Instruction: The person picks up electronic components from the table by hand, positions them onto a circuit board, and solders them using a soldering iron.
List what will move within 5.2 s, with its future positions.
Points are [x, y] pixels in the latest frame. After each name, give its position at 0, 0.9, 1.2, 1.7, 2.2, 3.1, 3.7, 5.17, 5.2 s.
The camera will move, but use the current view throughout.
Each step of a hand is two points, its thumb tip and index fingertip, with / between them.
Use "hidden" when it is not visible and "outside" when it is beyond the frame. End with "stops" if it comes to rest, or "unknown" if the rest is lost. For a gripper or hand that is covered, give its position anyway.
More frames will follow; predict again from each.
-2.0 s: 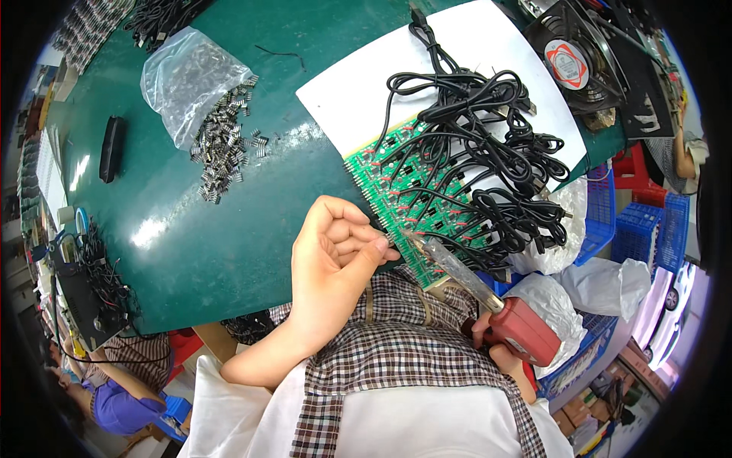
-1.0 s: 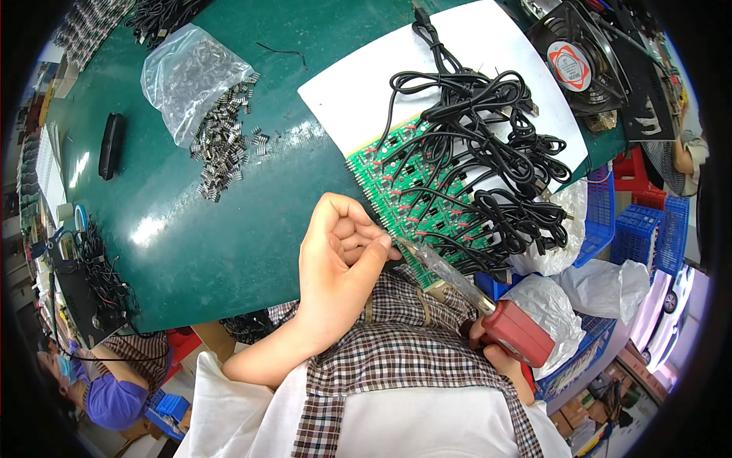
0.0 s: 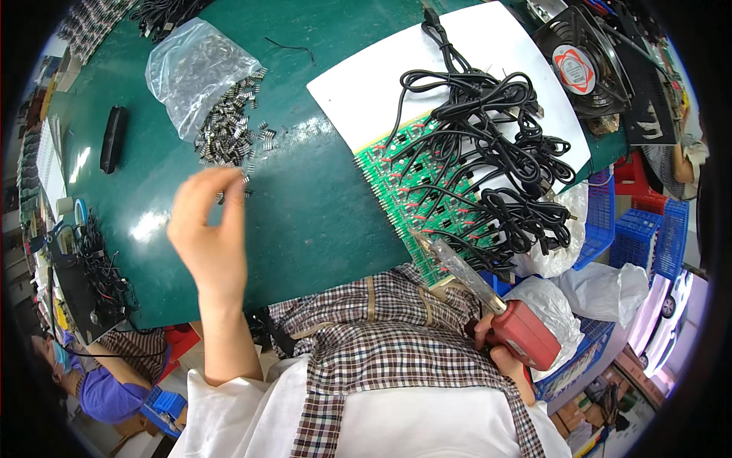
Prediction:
small metal-pinned component: [244, 179] [358, 241] [394, 261] [402, 249] [402, 246] [404, 246] [408, 246] hidden hidden
left hand: [232, 181]/[228, 173] [293, 220]/[297, 212] [387, 260]/[388, 244] [393, 254]/[382, 237] [394, 249]/[380, 230] [394, 246]/[379, 230] [299, 194]/[272, 165] [301, 217]/[302, 196] [303, 218]/[304, 197]
right hand: [477, 352]/[478, 330] [478, 351]/[474, 331] [486, 354]/[478, 328] [487, 355]/[477, 333] [481, 354]/[478, 331] [475, 361]/[489, 315] [476, 362]/[488, 324] [478, 357]/[478, 334] [479, 357]/[479, 334]

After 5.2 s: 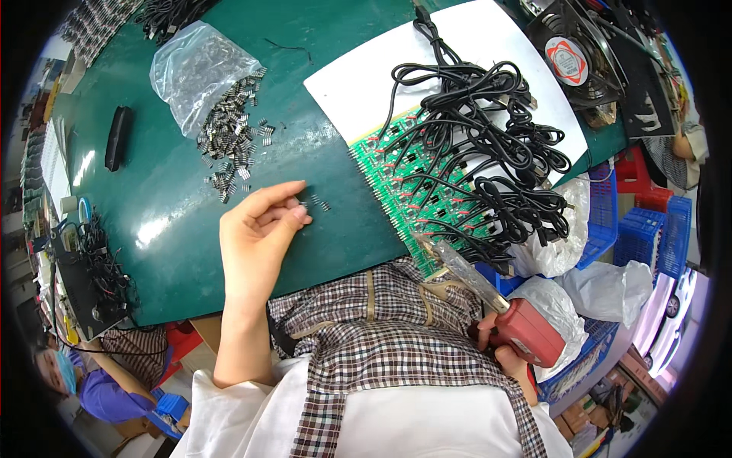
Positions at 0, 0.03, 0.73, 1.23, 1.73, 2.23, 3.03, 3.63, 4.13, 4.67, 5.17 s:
small metal-pinned component: [325, 206] [325, 206] [325, 206] [325, 206] [325, 206] [325, 206] [322, 204] [404, 270] [410, 260] stops
small metal-pinned component: [305, 205] [306, 207] [403, 251] [402, 247] [404, 247] [405, 249] [406, 247] hidden hidden hidden hidden
left hand: [298, 210]/[299, 191] [300, 212]/[301, 191] [398, 256]/[375, 222] [398, 253]/[376, 221] [397, 252]/[377, 220] [397, 251]/[379, 221] [312, 208]/[307, 197] [391, 268]/[395, 256] [402, 262]/[389, 244] [400, 260]/[389, 241] unknown
right hand: [479, 354]/[479, 332] [479, 354]/[479, 331] [491, 357]/[485, 329] [484, 353]/[481, 335] [478, 359]/[480, 334] [477, 358]/[483, 328] [489, 352]/[483, 334] [502, 356]/[491, 329] [484, 362]/[480, 339] [484, 357]/[482, 341] [479, 361]/[480, 341]

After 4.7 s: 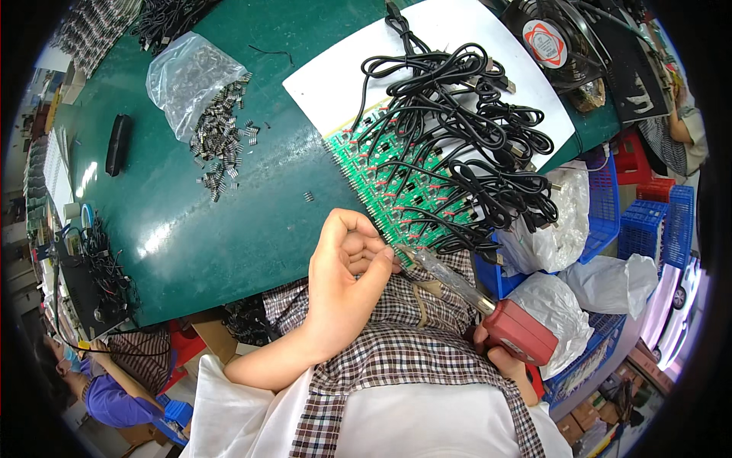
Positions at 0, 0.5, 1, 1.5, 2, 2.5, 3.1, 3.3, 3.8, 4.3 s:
red soldering gun: [515, 329] [516, 333] [516, 331] [513, 336] [521, 337] [501, 321] [494, 305] [498, 304] [505, 292] [501, 308]
small metal-pinned component: [309, 196] [309, 196] [309, 196] [309, 196] hidden hidden [302, 203] [307, 200] [328, 215] [369, 264]
right hand: [479, 353]/[477, 337] [476, 358]/[477, 337] [473, 357]/[479, 327] [474, 363]/[490, 314] [481, 360]/[490, 326] [476, 339]/[472, 315] [468, 321]/[464, 299] [472, 320]/[467, 298] [482, 310]/[474, 289] [468, 328]/[471, 292]

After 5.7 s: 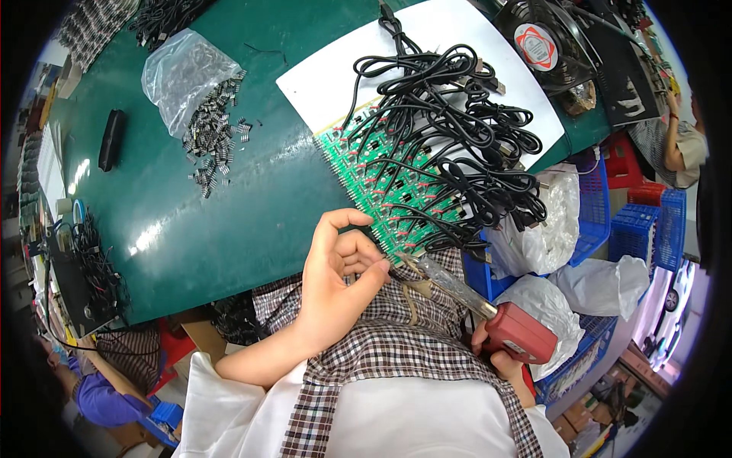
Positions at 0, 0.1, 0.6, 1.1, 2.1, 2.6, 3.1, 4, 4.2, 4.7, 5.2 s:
red soldering gun: [517, 331] [517, 331] [511, 330] [515, 332] [525, 346] [565, 365] [515, 345] [592, 324] [609, 169] [453, 99] [447, 104]
batch of green circuit boards with black cables: [393, 181] [393, 181] [393, 181] [393, 181] [393, 181] [391, 185] [386, 184] [386, 184] [386, 192] [365, 189] [361, 178]
left hand: [384, 266]/[363, 219] [384, 265]/[365, 219] [384, 263]/[368, 217] [384, 262]/[366, 218] [369, 244]/[338, 183] [349, 202]/[307, 141] [350, 196]/[308, 136] [351, 193]/[302, 130] [352, 207]/[308, 137] [328, 201]/[282, 145] [337, 176]/[294, 133]
right hand: [483, 360]/[477, 330] [484, 362]/[478, 326] [480, 355]/[473, 325] [484, 359]/[478, 324] [482, 364]/[479, 341] [535, 383]/[520, 352] [486, 370]/[483, 337] [554, 364]/[553, 282] [607, 215]/[549, 134] [478, 116]/[414, 81] [468, 119]/[417, 83]

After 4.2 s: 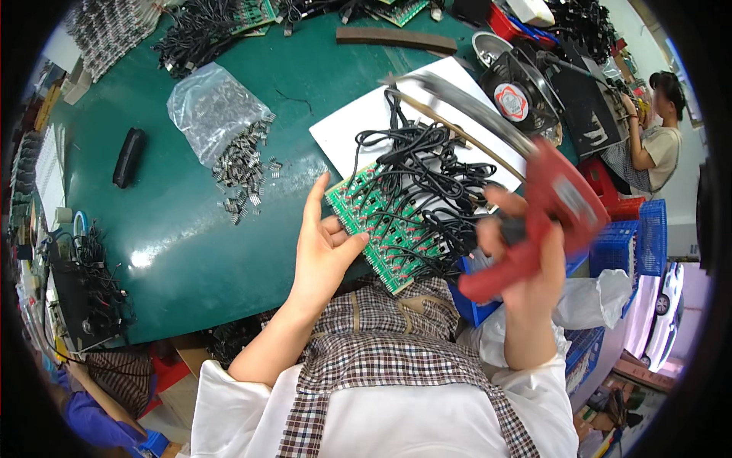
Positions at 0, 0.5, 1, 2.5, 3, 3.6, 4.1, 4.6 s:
red soldering gun: [558, 197] [447, 155] [443, 158] [601, 203] [573, 203] [563, 244] [520, 261] [518, 268]
batch of green circuit boards with black cables: [391, 226] [374, 223] [370, 214] [414, 210] [194, 373] hidden hidden hidden
left hand: [366, 237]/[328, 179] [346, 232]/[307, 184] [352, 212]/[317, 175] [408, 217]/[426, 195] [195, 384]/[190, 362] [266, 218]/[258, 207] [260, 220]/[249, 211] [263, 225]/[267, 212]
right hand: [557, 227]/[516, 177] [466, 169]/[419, 139] [458, 170]/[419, 141] [611, 227]/[593, 185] [583, 225]/[560, 186] [565, 263]/[541, 233] [511, 292]/[492, 249] [502, 297]/[489, 252]

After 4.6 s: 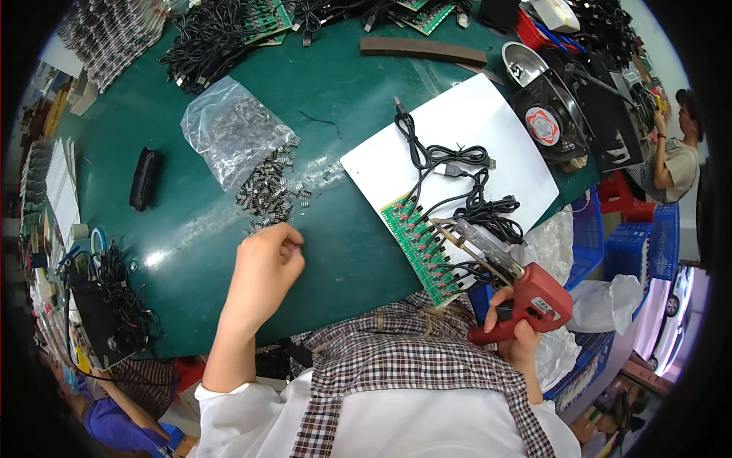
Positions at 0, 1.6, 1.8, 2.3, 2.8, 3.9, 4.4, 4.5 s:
red soldering gun: [540, 297] [514, 308] [512, 310] [508, 307] [505, 311] [507, 318] [515, 305] [515, 304]
left hand: [293, 253]/[296, 240] [377, 234]/[363, 209] [377, 234]/[364, 211] [379, 237]/[367, 211] [379, 235]/[368, 213] [378, 233]/[368, 211] [311, 217]/[306, 200] [303, 212]/[298, 200]
right hand: [523, 326]/[514, 277] [489, 343]/[474, 305] [481, 343]/[473, 304] [478, 336]/[475, 298] [476, 336]/[473, 298] [468, 344]/[478, 303] [493, 335]/[482, 293] [493, 335]/[482, 294]

